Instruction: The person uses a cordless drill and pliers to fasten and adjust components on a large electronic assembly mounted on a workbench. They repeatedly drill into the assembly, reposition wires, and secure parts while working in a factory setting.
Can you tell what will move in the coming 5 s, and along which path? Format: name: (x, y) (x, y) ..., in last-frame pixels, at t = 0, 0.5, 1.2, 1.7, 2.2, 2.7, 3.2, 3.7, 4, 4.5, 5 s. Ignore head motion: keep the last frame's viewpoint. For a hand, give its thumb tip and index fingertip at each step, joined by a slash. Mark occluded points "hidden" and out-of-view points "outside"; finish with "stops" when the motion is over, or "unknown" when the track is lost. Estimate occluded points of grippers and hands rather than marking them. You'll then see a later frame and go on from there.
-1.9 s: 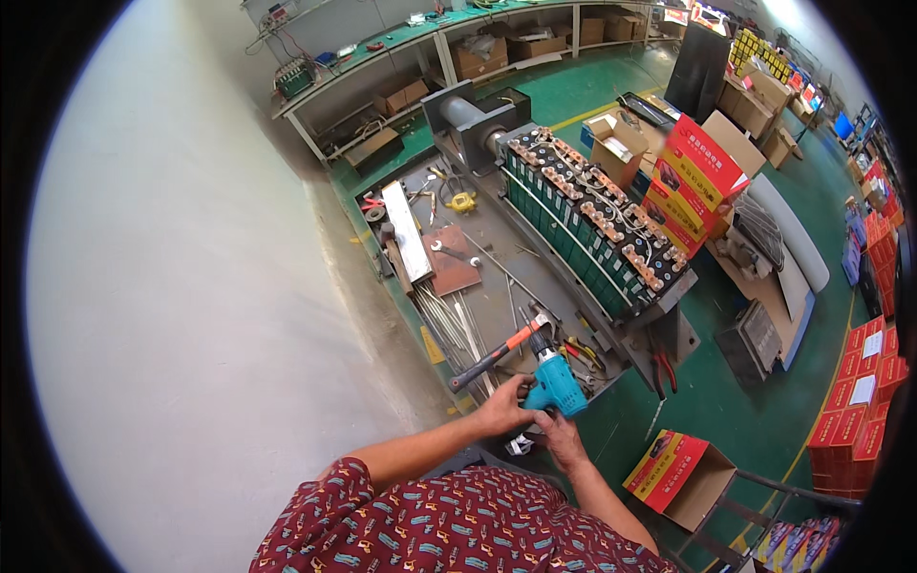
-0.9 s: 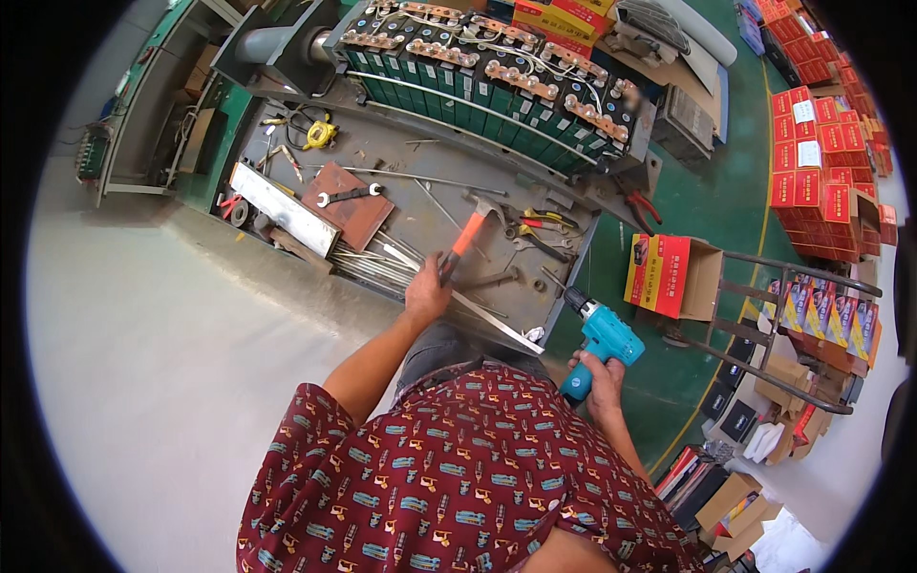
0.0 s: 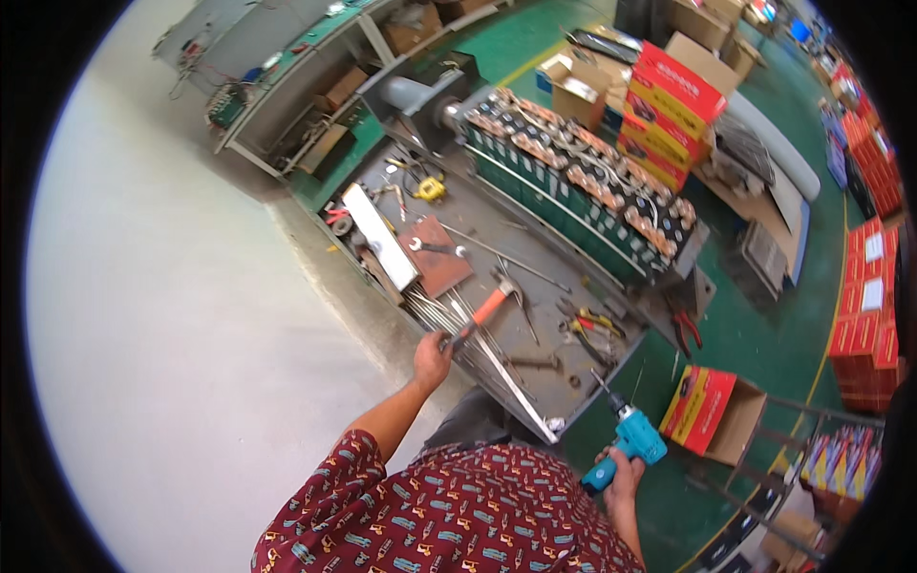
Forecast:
teal cordless drill: (636, 437) (615, 414) (594, 436) (626, 479) (642, 477) (656, 464) (658, 454) (655, 422) (670, 425) (605, 381) (533, 367)
red-handled needle-nose pliers: (683, 325) (683, 325) (683, 325) (683, 325) (665, 340) (640, 352) (624, 343) (644, 412) (640, 405) (656, 453) (657, 391)
left hand: (451, 345)/(448, 338) (435, 280)/(435, 278) (611, 327)/(614, 323) (678, 334)/(664, 347) (638, 363)/(637, 365) (622, 364)/(624, 364) (612, 355)/(610, 350) (615, 417)/(631, 402) (619, 456)/(658, 403) (587, 431)/(607, 394) (530, 400)/(539, 383)
right hand: (614, 451)/(620, 442) (588, 425)/(594, 418) (567, 441)/(574, 435) (603, 479)/(610, 475) (621, 478)/(625, 472) (637, 465)/(639, 457) (642, 453)/(640, 442) (637, 428)/(641, 410) (651, 427)/(653, 414) (643, 449)/(658, 439) (635, 402)/(638, 390)

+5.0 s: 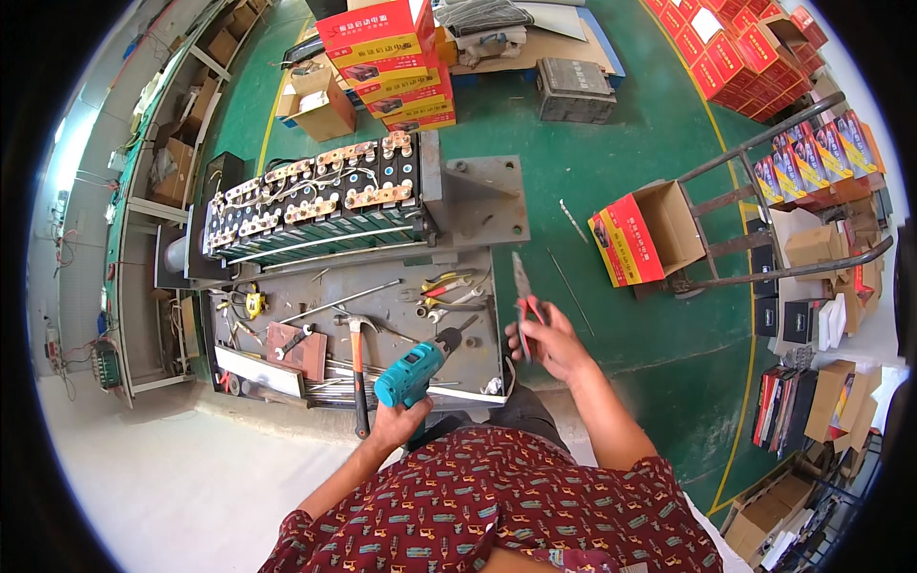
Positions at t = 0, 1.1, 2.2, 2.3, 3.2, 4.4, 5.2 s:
teal cordless drill: (410, 374) (397, 374) (396, 378) (396, 377) (398, 378) (357, 323) (232, 240)
red-handled needle-nose pliers: (527, 302) (506, 270) (497, 273) (501, 273) (495, 267) (462, 389) (375, 313)
left hand: (431, 401)/(428, 380) (415, 405)/(410, 378) (414, 407)/(412, 380) (414, 407)/(412, 380) (412, 409)/(410, 380) (412, 341)/(393, 310) (261, 265)/(262, 250)
right hand: (525, 322)/(523, 308) (503, 279)/(505, 275) (492, 284)/(493, 276) (495, 286)/(492, 277) (499, 279)/(487, 263) (491, 412)/(485, 412) (376, 343)/(368, 328)

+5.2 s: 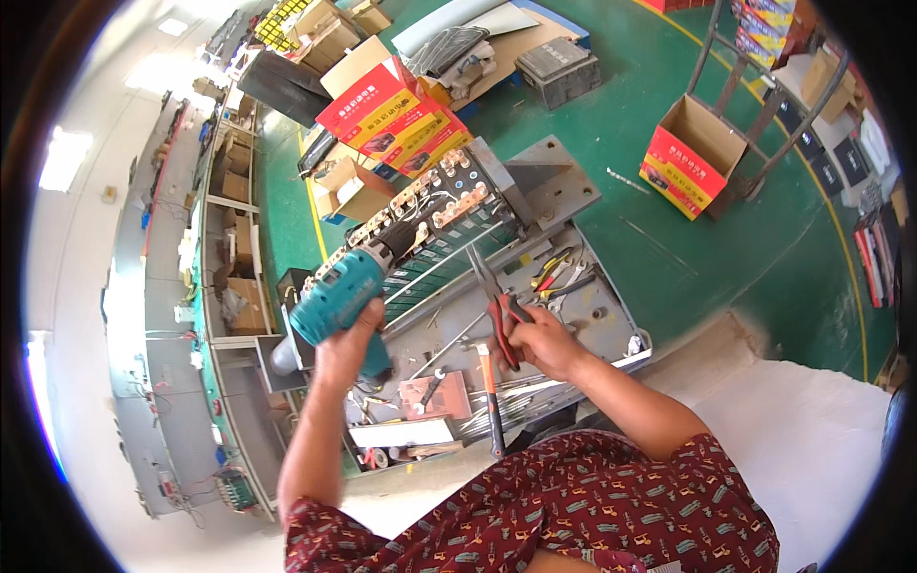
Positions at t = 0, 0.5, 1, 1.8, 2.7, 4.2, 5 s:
teal cordless drill: (341, 294) (336, 207) (345, 156) (338, 153) (341, 151) (341, 161) (345, 165)
red-handled needle-nose pliers: (500, 305) (468, 277) (449, 274) (435, 263) (427, 255) (442, 259) (440, 257)
left hand: (377, 303)/(372, 295) (366, 231)/(353, 231) (364, 191)/(348, 190) (338, 196)/(336, 190) (341, 195)/(338, 191) (342, 210)/(343, 198) (350, 214)/(349, 200)
right hand: (511, 337)/(499, 327) (467, 301)/(456, 287) (437, 296)/(434, 288) (417, 286)/(412, 283) (412, 272)/(409, 275) (427, 276)/(422, 280) (425, 276)/(422, 279)

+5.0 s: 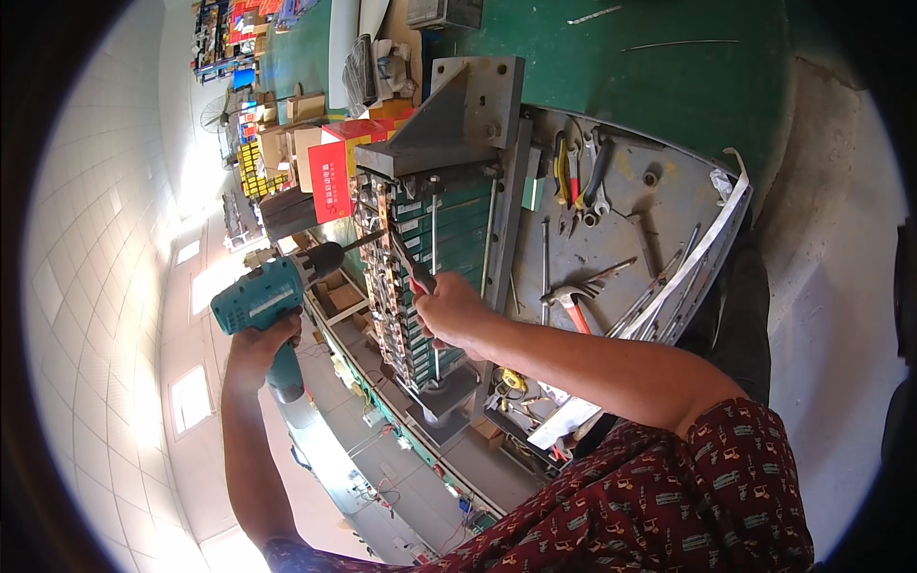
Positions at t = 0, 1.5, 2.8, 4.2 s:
teal cordless drill: (262, 297) (283, 285) (682, 240) (640, 269)
red-handled needle-nose pliers: (417, 274) (445, 281) (700, 200) hidden
left hand: (297, 322)/(295, 308) (299, 303)/(302, 301) (687, 276)/(656, 255) (528, 125)/(538, 125)
right hand: (416, 302)/(419, 305) (466, 305)/(453, 298) (545, 45)/(538, 43) (448, 87)/(449, 85)

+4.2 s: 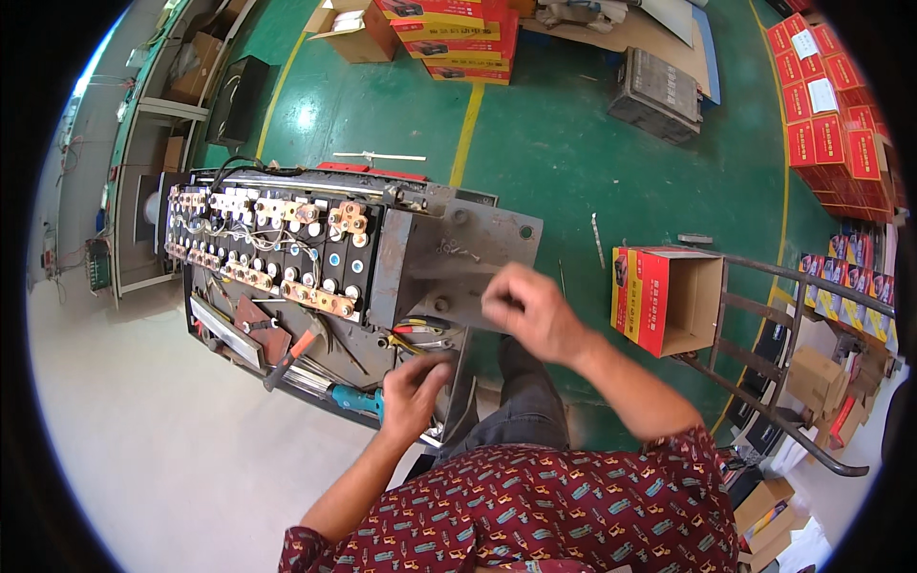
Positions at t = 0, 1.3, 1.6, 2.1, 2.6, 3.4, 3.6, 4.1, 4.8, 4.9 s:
left hand: (447, 367)/(450, 360) (483, 356)/(487, 358) (488, 368)/(487, 347) (471, 362)/(462, 354) (462, 382)/(453, 374) (447, 387)/(438, 380) (440, 386)/(433, 380) (430, 389)/(424, 378) (419, 407)/(413, 396) (419, 408)/(413, 395)
right hand: (492, 309)/(496, 301) (500, 362)/(492, 356) (500, 356)/(499, 348) (492, 336)/(485, 324) (467, 238)/(468, 238) (462, 239)/(464, 234) (493, 221)/(497, 219) (439, 379)/(432, 369) (432, 408)/(419, 385) (435, 412)/(424, 378)

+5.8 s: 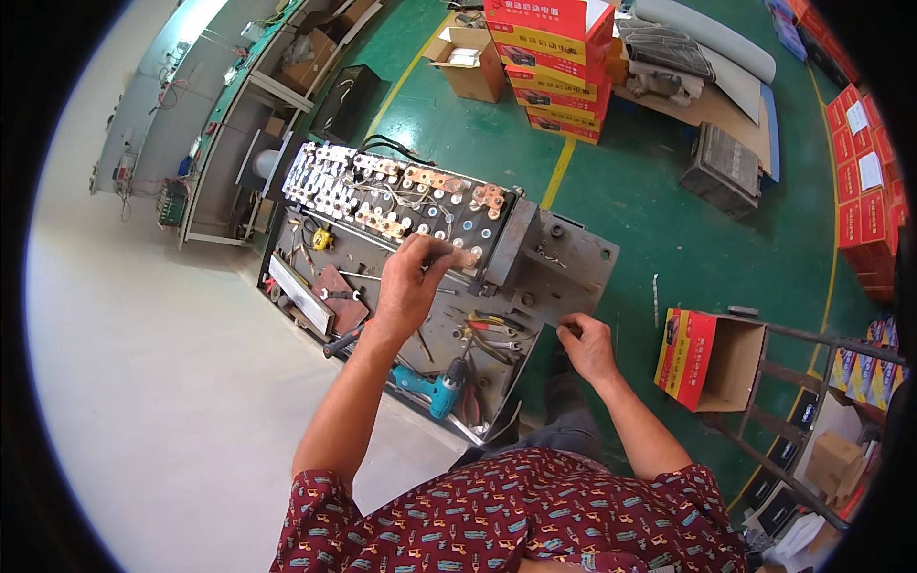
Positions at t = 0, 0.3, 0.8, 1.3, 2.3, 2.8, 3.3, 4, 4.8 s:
red-handled needle-nose pliers: (470, 401) (470, 401) (470, 401) (470, 401) (470, 401) (470, 401) (488, 396) (380, 406) (388, 420)
left hand: (450, 259)/(449, 253) (448, 257)/(448, 254) (427, 304)/(427, 282) (453, 386)/(455, 373) (427, 353)/(426, 347) (430, 377)/(432, 372) (412, 360)/(413, 357) (401, 339)/(407, 341) (405, 358)/(412, 361)
right hand: (561, 329)/(563, 323) (562, 325)/(563, 319) (560, 313)/(568, 303) (535, 332)/(540, 326) (440, 400)/(439, 404) (432, 386)/(432, 384) (481, 407)/(492, 400) (397, 426)/(406, 401) (401, 432)/(403, 412)

